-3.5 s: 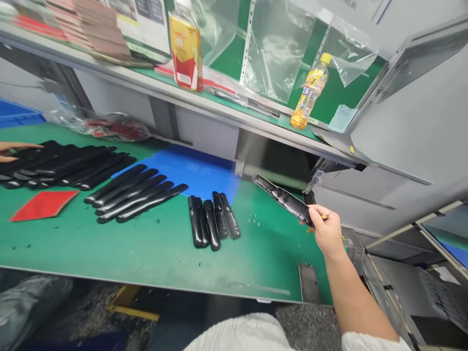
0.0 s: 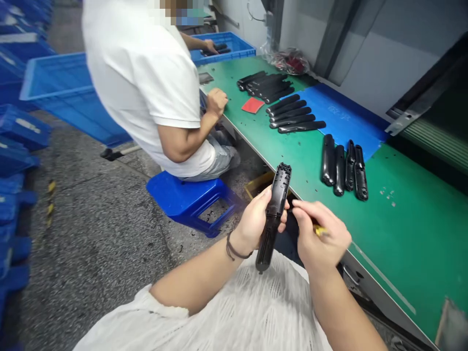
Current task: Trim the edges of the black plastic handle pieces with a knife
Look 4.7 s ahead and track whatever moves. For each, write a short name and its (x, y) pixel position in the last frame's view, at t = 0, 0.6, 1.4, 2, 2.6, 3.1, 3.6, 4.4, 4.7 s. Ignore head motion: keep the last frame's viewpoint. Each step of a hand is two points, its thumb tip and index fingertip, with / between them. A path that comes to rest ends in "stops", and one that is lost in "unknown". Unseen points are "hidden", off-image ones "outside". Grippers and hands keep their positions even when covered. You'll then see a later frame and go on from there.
black plastic handle piece: (273, 216) (266, 200) (259, 205) (264, 210) (283, 228) (285, 219) (282, 210) (263, 198) (253, 193)
yellow utility knife: (319, 230) (284, 223) (289, 255) (301, 216) (341, 200) (319, 214) (310, 227) (298, 237) (306, 233)
left hand: (272, 185)/(282, 197) (260, 185)/(273, 190) (249, 179)/(263, 185) (267, 190)/(269, 176) (285, 207)/(295, 195) (287, 194)/(296, 185) (284, 185)/(292, 176) (256, 175)/(263, 180) (246, 176)/(252, 180)
right hand: (293, 213)/(290, 209) (264, 218)/(260, 223) (268, 255)/(263, 256) (307, 211)/(299, 212) (293, 208)/(320, 207) (277, 227)/(301, 222) (271, 242)/(292, 232) (263, 243)/(282, 245) (291, 224)/(281, 204)

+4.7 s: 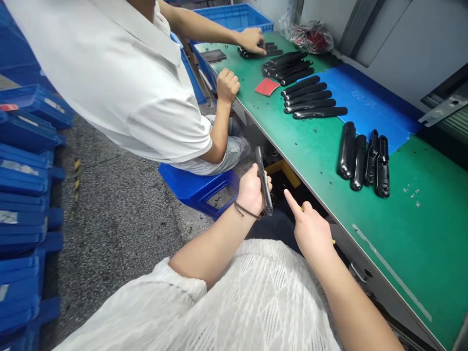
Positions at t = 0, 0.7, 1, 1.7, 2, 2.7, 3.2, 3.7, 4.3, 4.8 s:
black plastic handle piece: (263, 181) (289, 224) (293, 234) (302, 231) (310, 232) (304, 252) (304, 242) (304, 233) (290, 214) (274, 197)
yellow utility knife: (317, 228) (310, 237) (317, 243) (349, 242) (362, 243) (376, 229) (350, 239) (339, 247) (320, 252) (314, 251)
left hand: (257, 164)/(263, 168) (294, 214)/(288, 217) (297, 215)/(285, 224) (303, 212)/(293, 229) (311, 213)/(307, 240) (317, 214)/(312, 236) (321, 197)/(311, 220) (314, 186)/(310, 211) (297, 166)/(300, 190) (269, 160)/(277, 173)
right hand: (302, 217)/(292, 195) (297, 238)/(298, 233) (310, 246)/(307, 241) (293, 248)/(315, 245) (314, 233)/(327, 239) (323, 226)/(343, 234) (307, 240)/(321, 238) (300, 245)/(312, 247) (270, 273)/(297, 259) (276, 250)/(295, 260)

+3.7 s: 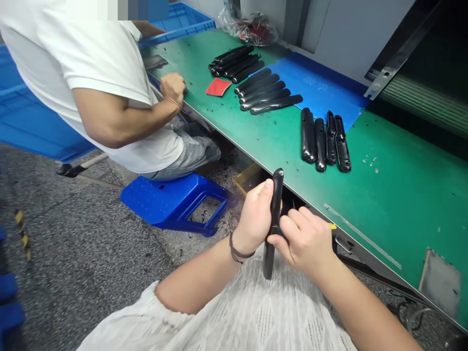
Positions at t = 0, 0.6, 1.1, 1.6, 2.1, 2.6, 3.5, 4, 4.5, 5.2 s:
black plastic handle piece: (274, 223) (262, 208) (247, 196) (233, 189) (270, 198) (392, 162) (357, 149) stops
black plastic handle piece: hidden hidden hidden hidden hidden hidden hidden outside (425, 211) (247, 190)
yellow utility knife: (307, 227) (294, 237) (288, 237) (268, 194) (301, 204) outside outside outside outside (306, 247)
left hand: (271, 176)/(276, 201) (254, 161)/(264, 183) (231, 160)/(241, 172) (223, 162)/(233, 181) (266, 200)/(267, 202) (300, 173)/(307, 149) unknown
right hand: (268, 237)/(286, 235) (248, 272)/(275, 250) (251, 249)/(272, 251) (273, 201)/(268, 174) (280, 208)/(280, 193) (427, 196)/(437, 186) outside outside outside (276, 214)/(274, 212)

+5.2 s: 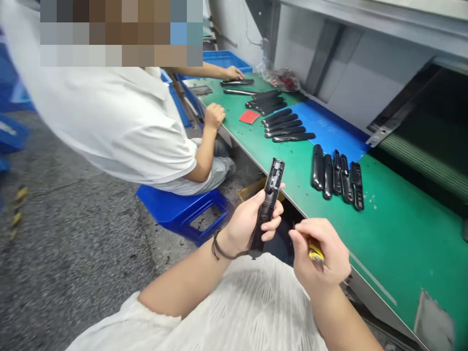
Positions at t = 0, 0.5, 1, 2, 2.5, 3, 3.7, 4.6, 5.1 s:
black plastic handle piece: (268, 203) (251, 199) (260, 200) (276, 202) (279, 217) (275, 204) (271, 198) (244, 195) (257, 200)
yellow utility knife: (315, 251) (287, 217) (279, 250) (325, 196) (332, 192) (304, 215) (294, 229) (276, 219) (279, 237)
left hand: (266, 191)/(284, 188) (247, 182)/(264, 175) (255, 184)/(269, 178) (270, 206)/(277, 189) (276, 210)/(286, 197) (275, 194)/(283, 186) (271, 187)/(278, 179) (240, 183)/(247, 181) (251, 194)/(252, 189)
right hand: (292, 224)/(293, 220) (280, 221)/(280, 211) (266, 244)/(260, 248) (292, 199)/(306, 196) (290, 195)/(313, 198) (263, 222)/(285, 220) (249, 251)/(275, 239) (275, 222)/(274, 205) (265, 229)/(265, 229)

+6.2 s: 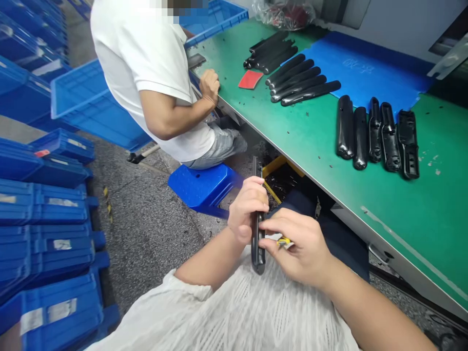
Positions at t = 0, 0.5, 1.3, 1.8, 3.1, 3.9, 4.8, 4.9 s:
black plastic handle piece: (258, 216) (243, 213) (257, 211) (264, 215) (298, 203) (289, 228) (281, 203) (275, 196)
yellow utility knife: (284, 242) (296, 199) (296, 224) (317, 220) (350, 197) (343, 206) (315, 222) (311, 224)
left hand: (247, 229)/(268, 213) (226, 214)/(255, 204) (256, 209)/(260, 211) (253, 196)/(261, 208) (289, 215)/(287, 223) (294, 193)/(295, 217) (277, 161)/(282, 189) (270, 154)/(278, 182)
right hand: (264, 239)/(260, 232) (280, 198)/(287, 197) (255, 253)/(285, 237) (260, 244)/(295, 237) (291, 207)/(325, 212) (298, 204)/(318, 209) (273, 235)/(295, 233) (266, 247)/(292, 236)

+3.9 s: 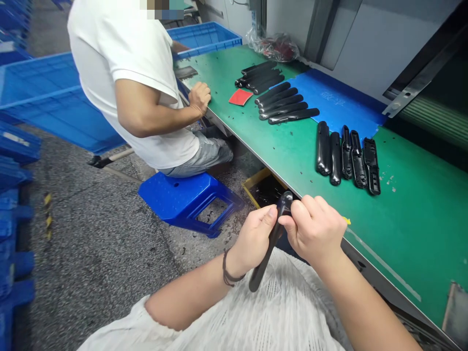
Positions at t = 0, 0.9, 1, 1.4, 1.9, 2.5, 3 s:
black plastic handle piece: (271, 241) (263, 215) (258, 208) (246, 201) (232, 191) (230, 192) (260, 218)
yellow utility knife: (319, 218) (295, 234) (291, 236) (287, 238) (269, 218) (267, 217) (276, 241)
left hand: (276, 206)/(277, 229) (261, 175)/(265, 202) (255, 169)/(261, 195) (233, 167)/(247, 181) (215, 166)/(225, 176) (210, 171)/(221, 179) (258, 209)/(255, 213)
right hand: (279, 217)/(298, 222) (254, 249)/(276, 245) (247, 262)/(274, 249) (246, 250)/(270, 249) (269, 215)/(262, 207) (249, 219)/(252, 204) (260, 231)/(265, 233)

